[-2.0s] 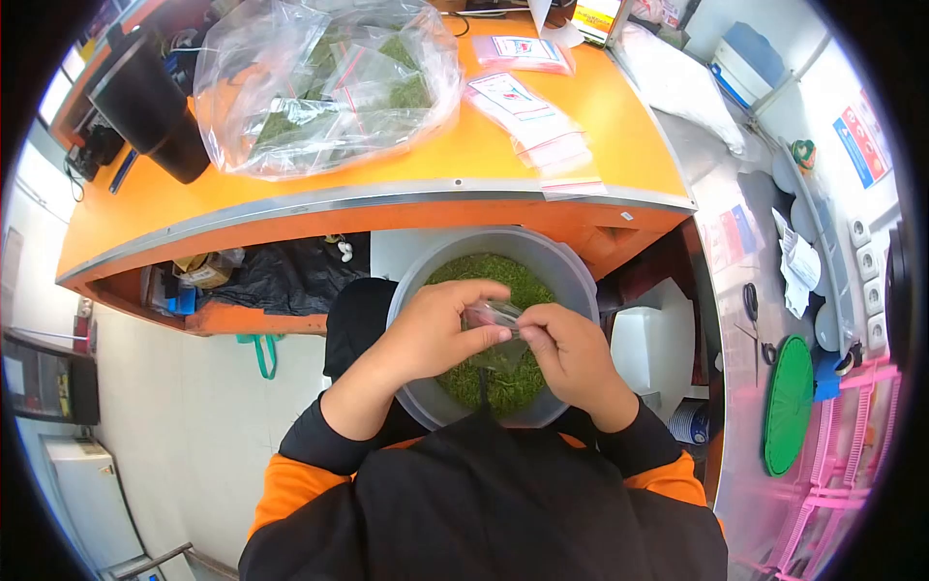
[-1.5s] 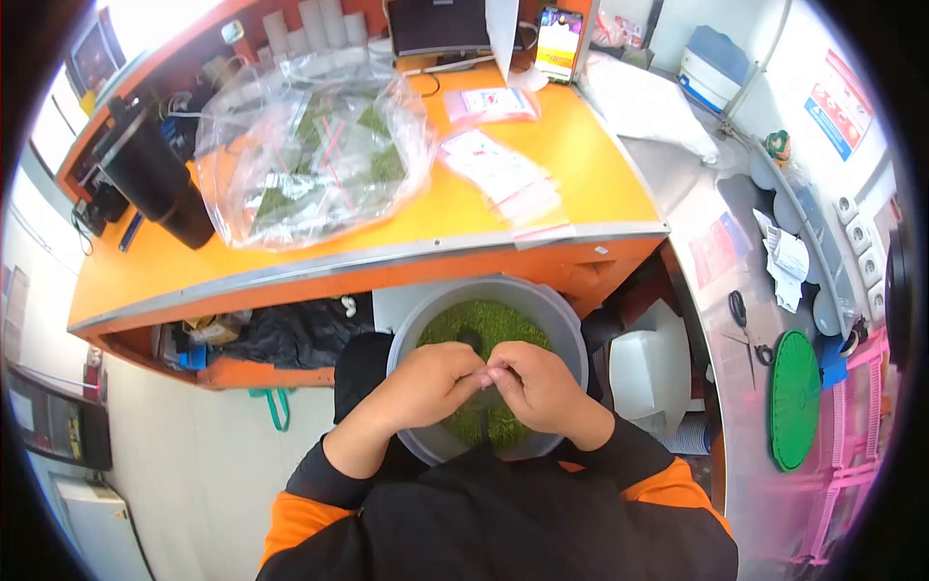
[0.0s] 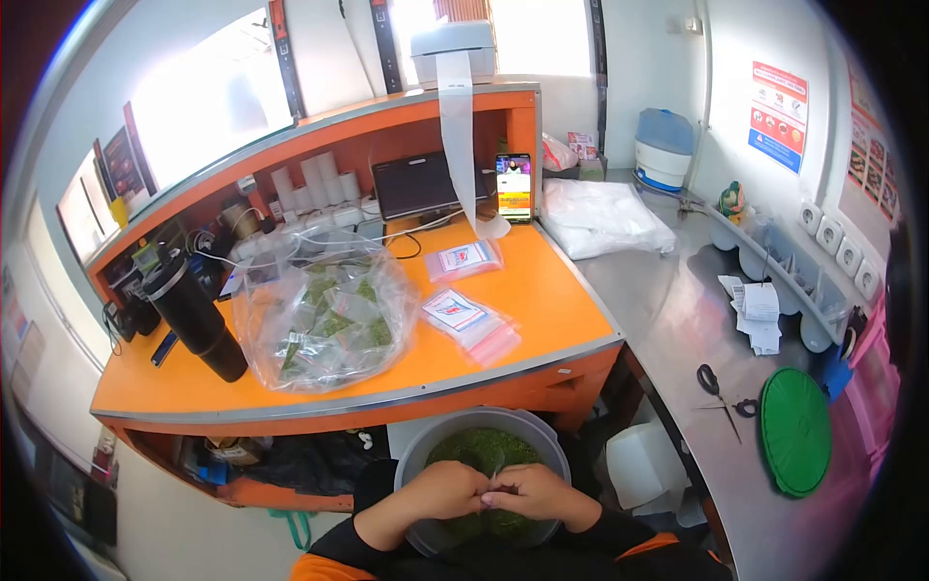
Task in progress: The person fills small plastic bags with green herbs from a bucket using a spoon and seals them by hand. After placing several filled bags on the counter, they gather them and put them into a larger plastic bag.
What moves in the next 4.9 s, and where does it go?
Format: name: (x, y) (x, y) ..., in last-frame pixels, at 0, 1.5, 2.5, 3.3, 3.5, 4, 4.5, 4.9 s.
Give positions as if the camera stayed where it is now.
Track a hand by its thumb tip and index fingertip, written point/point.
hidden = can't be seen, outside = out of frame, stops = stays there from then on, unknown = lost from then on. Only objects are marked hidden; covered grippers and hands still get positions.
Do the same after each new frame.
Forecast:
black spoon: hidden (463, 484) (483, 487) (469, 494) (465, 496) (453, 502) stops
small clear zip bag: (489, 487) (346, 482) (408, 483) (460, 476) (460, 479) (463, 485) (325, 323) hidden
left hand: (491, 506)/(478, 501) (317, 487)/(361, 445) (437, 506)/(415, 451) (484, 494)/(452, 451) (477, 492)/(462, 446) (470, 487)/(471, 479) (292, 318)/(283, 306) (418, 416)/(396, 366)
right hand: (490, 502)/(497, 500) (474, 513)/(478, 501) (530, 482)/(528, 479) (470, 494)/(468, 484) (485, 487)/(481, 480) (480, 481)/(468, 469) (503, 376)/(503, 353) (520, 376)/(520, 370)

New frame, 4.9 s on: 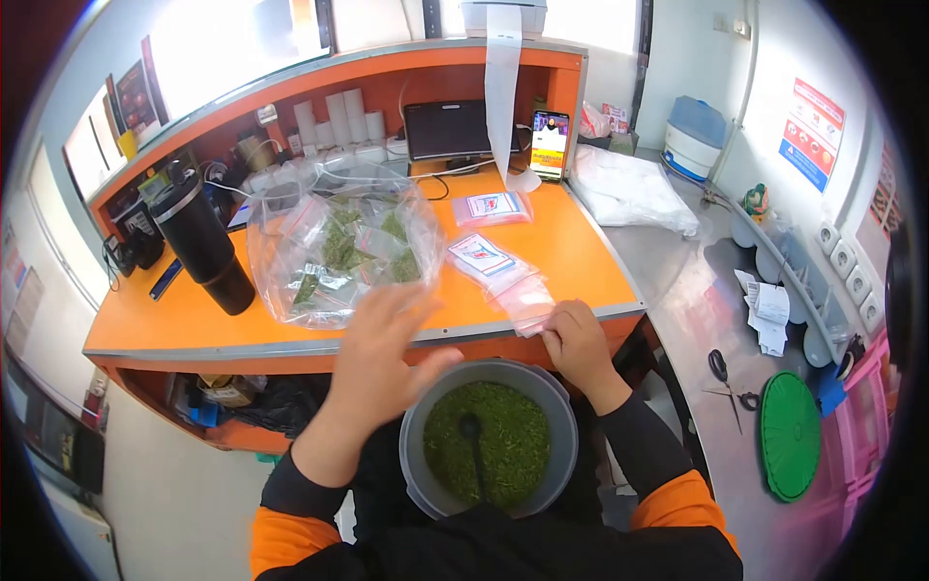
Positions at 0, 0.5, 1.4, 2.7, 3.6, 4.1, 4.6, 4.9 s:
black spoon: (476, 455) (476, 455) (476, 455) (465, 436) (471, 473) (498, 404) (467, 435) (467, 435)
small clear zip bag: (531, 312) (536, 319) (489, 442) (379, 421) (403, 430) (464, 436) (473, 433) (476, 434)
left hand: (450, 358)/(434, 301) (492, 405)/(489, 354) (502, 474)/(482, 474) (344, 424)/(409, 389) (404, 447)/(425, 400) (478, 457)/(472, 416) (489, 451)/(470, 408) (491, 459)/(472, 398)
right hand: (547, 330)/(549, 324) (536, 333)/(560, 331) (497, 461)/(501, 467) (486, 471)/(486, 467) (507, 474)/(502, 474) (555, 419)/(553, 411) (508, 428)/(509, 408) (499, 442)/(497, 434)

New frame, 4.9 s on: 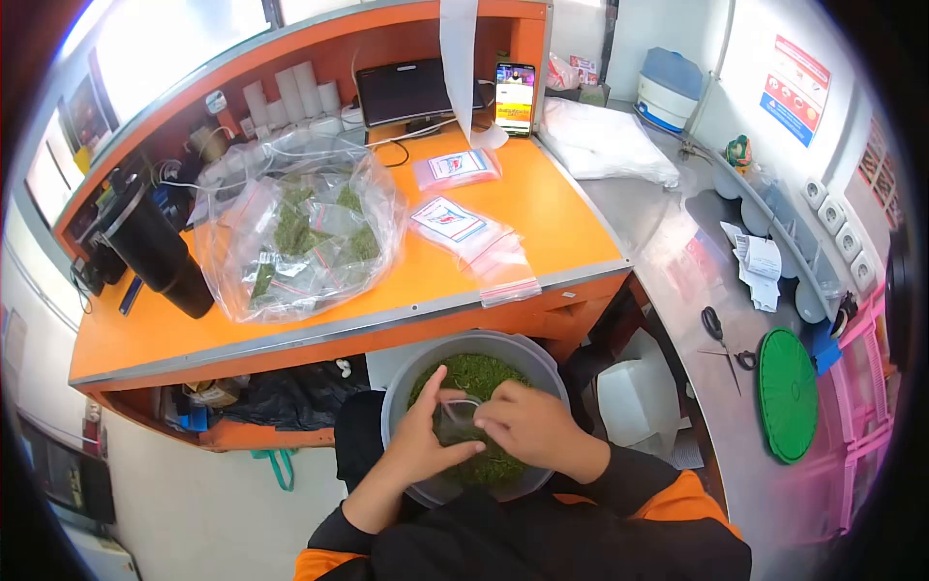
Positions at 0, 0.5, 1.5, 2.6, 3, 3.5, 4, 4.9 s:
black spoon: (444, 440) (444, 440) (444, 440) (444, 440) (444, 440) (444, 440) (444, 440) (465, 403)
small clear zip bag: (460, 420) (481, 439) hidden hidden hidden hidden hidden hidden
small clear zip bag: (505, 277) (505, 277) (513, 279) (478, 422) (480, 442) (471, 456) (464, 464) (365, 435)
left hand: (480, 444)/(452, 379) (460, 440)/(460, 439) (405, 346)/(370, 287) (475, 445)/(471, 437) (473, 446)/(464, 451) (463, 445)/(457, 439) (467, 488)/(488, 444) (377, 466)/(370, 394)
right hand: (486, 427)/(483, 418) (503, 425)/(496, 417) (535, 294)/(543, 294) (481, 421)/(491, 407) (486, 444)/(491, 439) (483, 461)/(481, 451) (475, 479)/(463, 475) (508, 414)/(501, 406)

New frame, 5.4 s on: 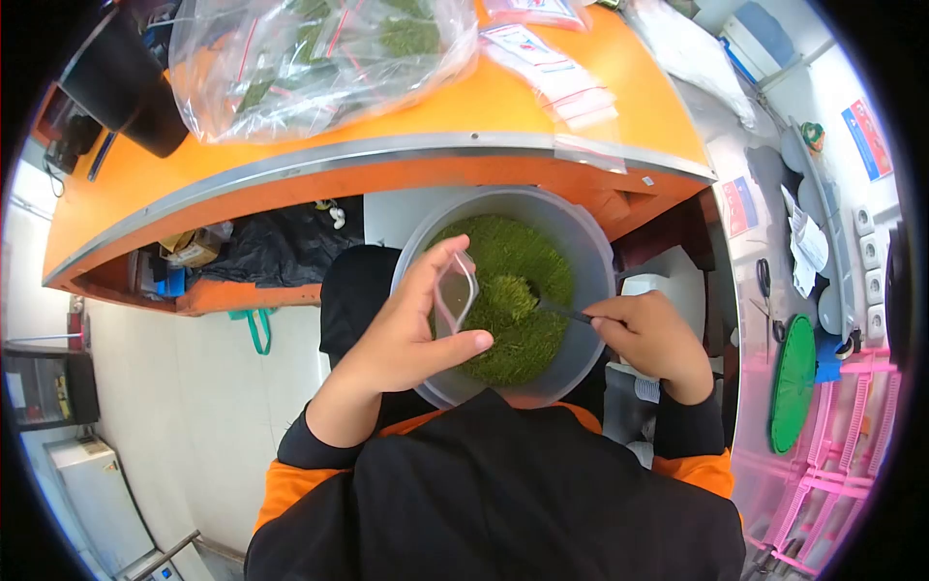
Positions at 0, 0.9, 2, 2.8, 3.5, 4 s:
black spoon: (552, 305) hidden (513, 330) hidden hidden hidden
small clear zip bag: (453, 295) (525, 287) outside hidden hidden hidden
small clear zip bag: (588, 147) (588, 147) (581, 150) (522, 310) (503, 300) (494, 344)
left hand: (485, 345)/(465, 244) (537, 323)/(518, 236) outside (527, 354)/(504, 339) (498, 322)/(483, 315) (524, 379)/(538, 322)
right hand: (602, 323)/(590, 315) (549, 312)/(550, 303) (616, 170)/(626, 149) (552, 351)/(552, 341) (535, 334)/(537, 327) (525, 369)/(520, 363)

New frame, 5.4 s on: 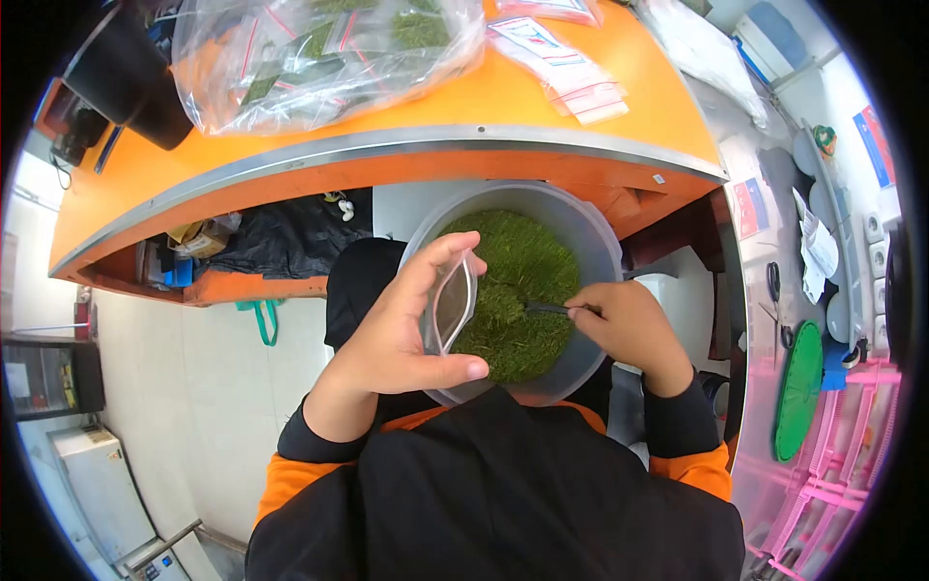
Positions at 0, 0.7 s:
black spoon: (534, 306) (572, 288)
small clear zip bag: (451, 308) (507, 292)
left hand: (479, 371)/(474, 239) (538, 322)/(513, 254)
right hand: (578, 312)/(575, 308) (623, 306)/(625, 297)

